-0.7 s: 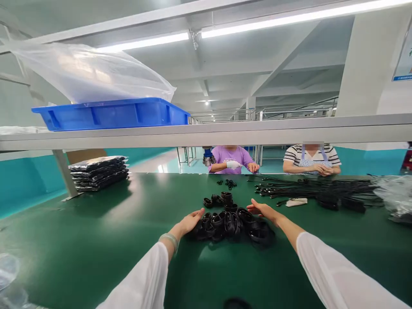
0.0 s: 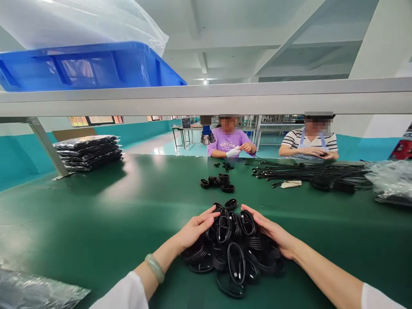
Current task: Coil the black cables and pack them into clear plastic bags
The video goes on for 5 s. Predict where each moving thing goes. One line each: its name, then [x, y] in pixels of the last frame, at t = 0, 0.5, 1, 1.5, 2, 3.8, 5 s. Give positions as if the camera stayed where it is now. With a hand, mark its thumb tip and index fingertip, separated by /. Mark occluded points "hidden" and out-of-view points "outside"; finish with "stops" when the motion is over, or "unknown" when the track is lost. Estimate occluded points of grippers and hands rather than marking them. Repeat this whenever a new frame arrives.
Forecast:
large pile of coiled black cables: [232, 247] [231, 262] [231, 262] [231, 262] [237, 282] hidden hidden
small bunch of coiled black cables: [218, 183] [218, 183] [218, 181] [233, 224] [232, 226] hidden hidden
left hand: [215, 218]/[221, 214] [205, 215]/[210, 214] [212, 180]/[209, 177] [216, 218]/[220, 209] [223, 196]/[229, 202] unknown
right hand: [253, 214]/[242, 206] [248, 209]/[242, 203] [221, 180]/[221, 175] [251, 232]/[234, 207] unknown

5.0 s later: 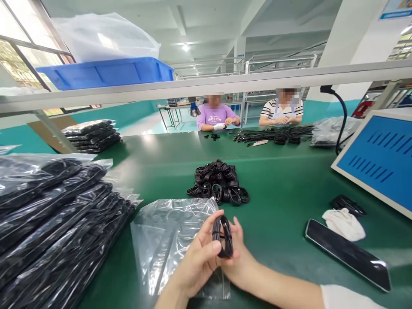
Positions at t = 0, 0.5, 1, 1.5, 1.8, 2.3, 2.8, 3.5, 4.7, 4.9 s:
clear plastic bag: [175, 240] [175, 240] [175, 240] [175, 240] [175, 240] [175, 240] [220, 244] [226, 276] [220, 269] [220, 269]
coiled black cable: [223, 236] [235, 237] [231, 239] [233, 238] [236, 231] [250, 225] [245, 238] [268, 258] stops
coiled black cable: hidden hidden hidden hidden hidden hidden [237, 196] [237, 198] [231, 239] [234, 245]
left hand: [222, 241]/[220, 212] [241, 251]/[236, 223] [230, 252]/[232, 224] [236, 255]/[231, 216] [244, 251]/[237, 221] [231, 236]/[226, 220] [204, 248]/[202, 227] [224, 236]/[224, 220] [240, 248]/[237, 222] [236, 254]/[243, 229]
right hand: [219, 240]/[211, 231] [238, 240]/[237, 246] [240, 242]/[238, 254] [238, 234]/[233, 239] [245, 229]/[232, 224] [247, 230]/[242, 219] [237, 241]/[232, 228] [239, 210]/[235, 206] [248, 242]/[251, 252] [245, 243]/[241, 251]

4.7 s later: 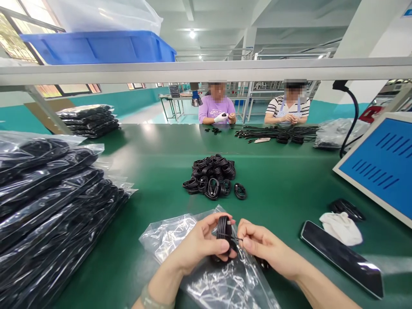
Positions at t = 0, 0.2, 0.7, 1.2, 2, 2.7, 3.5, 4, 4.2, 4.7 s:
coiled black cable: [224, 237] [226, 243] [227, 234] [229, 232] [228, 237] [235, 235] [229, 238] stops
left hand: [232, 246]/[231, 219] [228, 252]/[237, 226] [229, 242]/[233, 217] [229, 236]/[234, 215] [229, 245]/[236, 217] [235, 244]/[235, 226] [234, 244]/[234, 218] [225, 245]/[233, 223] stops
right hand: [241, 240]/[243, 250] [238, 241]/[234, 248] [241, 243]/[244, 247] [245, 234]/[247, 245] [239, 229]/[236, 233] [241, 224]/[233, 217] [243, 238]/[238, 237] [245, 231]/[244, 235] [242, 241]/[242, 246] [246, 240]/[242, 243]

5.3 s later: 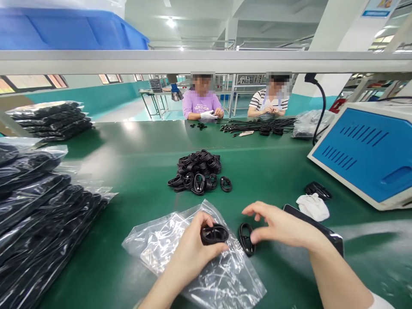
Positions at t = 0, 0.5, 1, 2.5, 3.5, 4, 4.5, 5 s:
coiled black cable: [246, 239] [236, 230] [214, 235] [215, 229] [216, 232] [225, 231] [215, 227] [205, 240]
coiled black cable: [214, 234] [211, 241] hidden hidden hidden hidden hidden [205, 259]
left hand: [225, 245]/[210, 228] [223, 254]/[213, 221] [213, 231]/[217, 209] [213, 226]/[218, 209] [229, 243]/[212, 201] [228, 241]/[223, 214] [221, 235]/[219, 211] [210, 273]/[208, 209]
right hand: [252, 235]/[242, 214] [239, 246]/[231, 221] [231, 231]/[225, 219] [222, 225]/[228, 234] [225, 221]/[220, 216] [229, 214]/[220, 213] [225, 229]/[219, 210] [214, 243]/[213, 225]

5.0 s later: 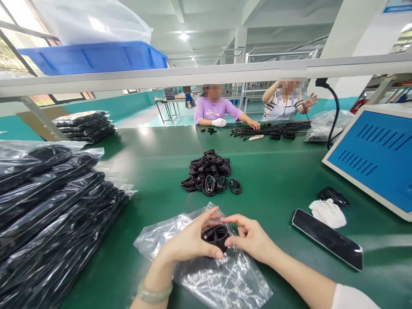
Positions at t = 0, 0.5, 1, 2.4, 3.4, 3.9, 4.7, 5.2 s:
coiled black cable: [216, 235] [216, 245] stops
coiled black cable: [221, 185] [218, 186] [195, 213] [195, 219] [205, 212] [199, 218] [198, 218] [207, 219]
left hand: [221, 264]/[218, 208] [198, 203]/[207, 205] [201, 219]/[202, 196] [203, 225]/[208, 207] [213, 221]/[204, 193] [205, 228]/[207, 198] [204, 219]/[205, 196] [212, 226]/[211, 205]
right hand: [224, 238]/[223, 222] [214, 187]/[220, 191] [205, 226]/[209, 227] [214, 218]/[217, 221] [210, 199]/[205, 199] [212, 211]/[207, 213] [217, 200]/[220, 208] [234, 192]/[235, 181]

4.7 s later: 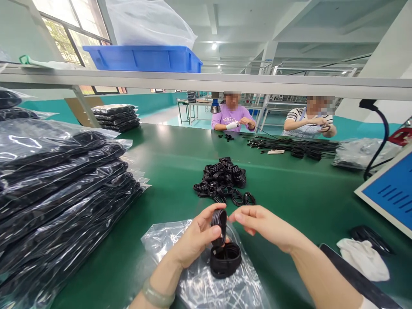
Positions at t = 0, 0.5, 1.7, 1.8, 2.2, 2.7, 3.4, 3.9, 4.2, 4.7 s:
coiled black cable: [218, 227] [221, 229] [227, 231] [227, 231] [227, 231] [227, 231] [227, 231] [227, 231] [226, 236] [230, 228]
coiled black cable: [248, 200] [251, 199] [220, 235] [220, 238] [220, 239] [217, 236] [220, 225] [224, 223] [222, 229] [227, 220]
left hand: [221, 229]/[223, 204] [225, 237]/[225, 214] [221, 250]/[226, 219] [219, 254]/[227, 224] [218, 255]/[228, 226] [213, 245]/[224, 218] [224, 226]/[222, 215] [219, 220]/[217, 208] [226, 245]/[222, 209] [218, 231]/[217, 199]
right hand: [236, 211]/[236, 220] [249, 204]/[252, 193] [236, 232]/[235, 240] [235, 233]/[235, 239] [229, 235]/[235, 239] [234, 216]/[235, 219] [236, 223]/[224, 210] [230, 230]/[219, 218] [233, 235]/[219, 232] [234, 232]/[234, 226]

